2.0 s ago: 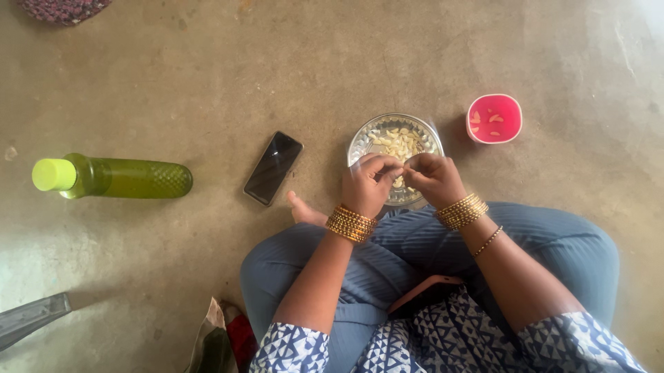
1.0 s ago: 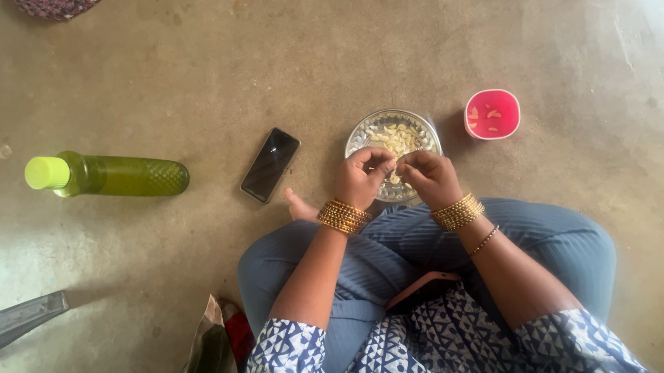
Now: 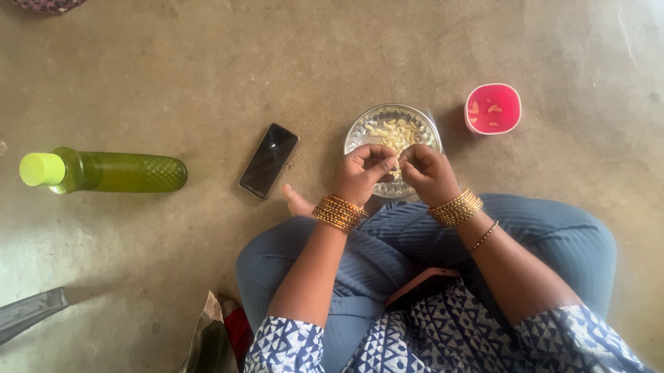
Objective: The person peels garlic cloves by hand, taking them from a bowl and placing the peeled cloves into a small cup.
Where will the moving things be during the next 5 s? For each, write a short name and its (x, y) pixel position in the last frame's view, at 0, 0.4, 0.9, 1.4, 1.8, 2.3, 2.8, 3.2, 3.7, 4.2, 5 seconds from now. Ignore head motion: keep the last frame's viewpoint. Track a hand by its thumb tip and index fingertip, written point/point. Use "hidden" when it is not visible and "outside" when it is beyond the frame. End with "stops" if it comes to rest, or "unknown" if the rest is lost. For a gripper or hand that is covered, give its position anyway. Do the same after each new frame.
right hand: (403, 166)/(404, 167) (400, 168)/(403, 163) (402, 164)/(411, 164) (405, 165)/(411, 166) (434, 140)/(440, 143) (407, 161)/(408, 158) (405, 164)/(409, 163) (406, 163)/(411, 163) (408, 159)/(408, 161) (419, 146)/(432, 151) (406, 157)/(406, 155)

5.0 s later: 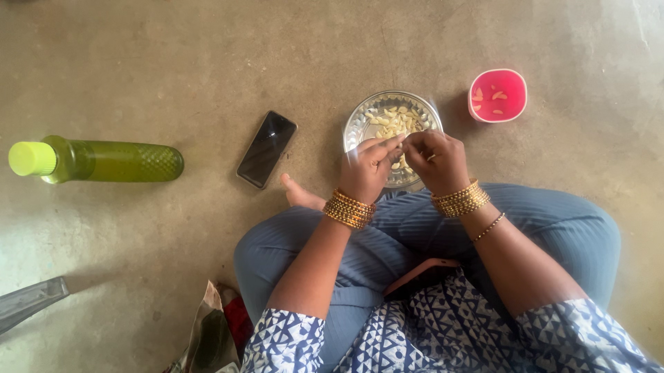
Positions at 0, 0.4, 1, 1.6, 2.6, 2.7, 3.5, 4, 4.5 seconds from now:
small garlic clove: (402, 143) (402, 143) (401, 144) (391, 139) hidden hidden (479, 89) stops
left hand: (397, 149)/(403, 133) (398, 150)/(400, 139) (399, 147)/(404, 137) (387, 138)/(392, 137) (391, 143)/(395, 148) (391, 146)/(394, 150) (390, 141)/(394, 144) (388, 133)/(392, 137) (398, 156)/(392, 135)
right hand: (408, 146)/(409, 143) (405, 148)/(410, 149) (415, 141)/(414, 143) (432, 135)/(423, 136) (518, 80)/(515, 87) (519, 95)/(514, 105) (417, 129)/(409, 119) (408, 123)/(409, 114) (407, 144)/(401, 141)

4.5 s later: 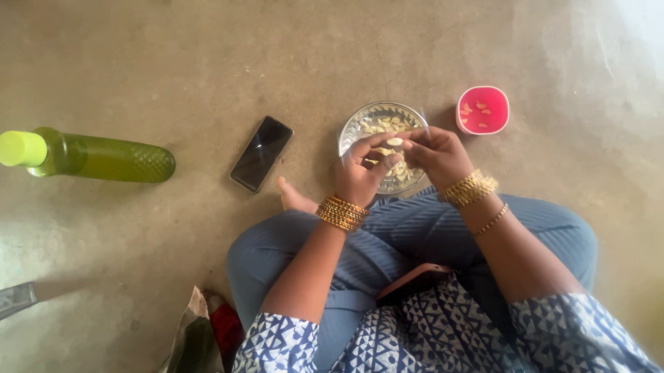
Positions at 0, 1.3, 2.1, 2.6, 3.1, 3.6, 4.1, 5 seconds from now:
plump garlic clove: (395, 141) (387, 137) (386, 134) (381, 136) (384, 135) (387, 139) (387, 139) (376, 133)
left hand: (398, 157)/(391, 137) (384, 143)/(382, 134) (385, 142)/(387, 126) (378, 139)/(383, 125) (384, 142)/(386, 125) (374, 149)/(390, 125) (385, 144)/(391, 127) (371, 136)/(374, 121)
right hand: (405, 146)/(399, 143) (395, 136)/(398, 134) (402, 139)/(405, 141) (407, 127)/(409, 128) (398, 133)/(399, 127) (392, 140)/(398, 141) (393, 139)/(399, 139) (406, 128)/(415, 130)

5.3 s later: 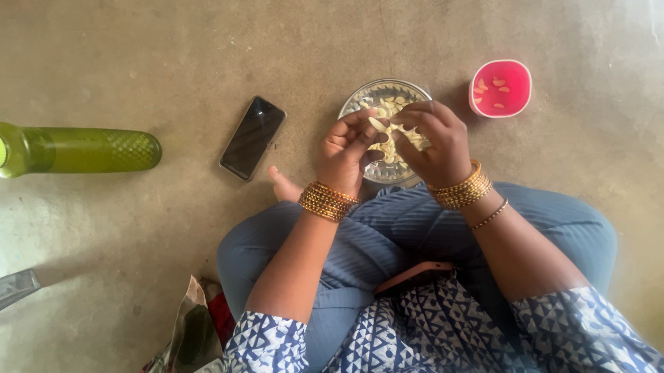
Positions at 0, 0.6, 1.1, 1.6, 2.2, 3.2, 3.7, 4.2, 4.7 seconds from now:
left hand: (372, 128)/(374, 114) (384, 138)/(384, 117) (382, 138)/(384, 118) (379, 139)/(384, 117) (389, 137)/(389, 115) (384, 134)/(389, 118) (374, 131)/(376, 110) (371, 130)/(373, 108) (380, 130)/(380, 111)
right hand: (399, 129)/(398, 120) (391, 135)/(394, 128) (392, 133)/(401, 129) (411, 114)/(417, 114) (392, 129)/(396, 125) (392, 133)/(394, 127) (401, 120)/(405, 120) (410, 108)/(416, 112) (393, 125)/(395, 123)

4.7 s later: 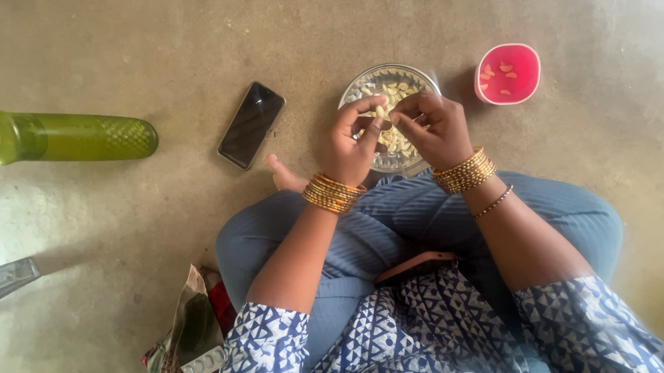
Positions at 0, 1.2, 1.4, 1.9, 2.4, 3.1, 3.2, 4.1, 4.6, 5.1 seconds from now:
right hand: (397, 114)/(399, 111) (398, 119)/(407, 118) (400, 114)/(412, 114) (411, 106)/(419, 104) (400, 121)/(404, 117) (409, 110)/(414, 107) (407, 109)/(414, 107) (414, 100)/(410, 109) (415, 100)/(411, 92) (399, 112)/(407, 99)

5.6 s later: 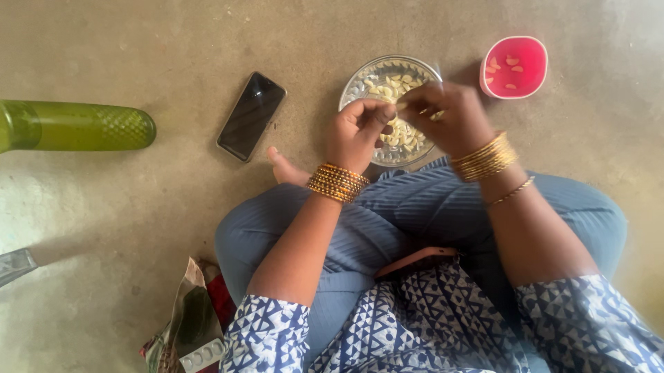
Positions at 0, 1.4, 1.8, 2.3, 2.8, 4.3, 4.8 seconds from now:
thin garlic clove: hidden hidden (404, 105) (397, 104) (394, 105) (393, 109) (391, 110)
right hand: (405, 116)/(407, 103) (408, 134)/(414, 132) (408, 115)/(412, 120) (401, 107)/(398, 104) (403, 106)/(400, 105) (396, 112)/(391, 108) (396, 112)/(398, 105)

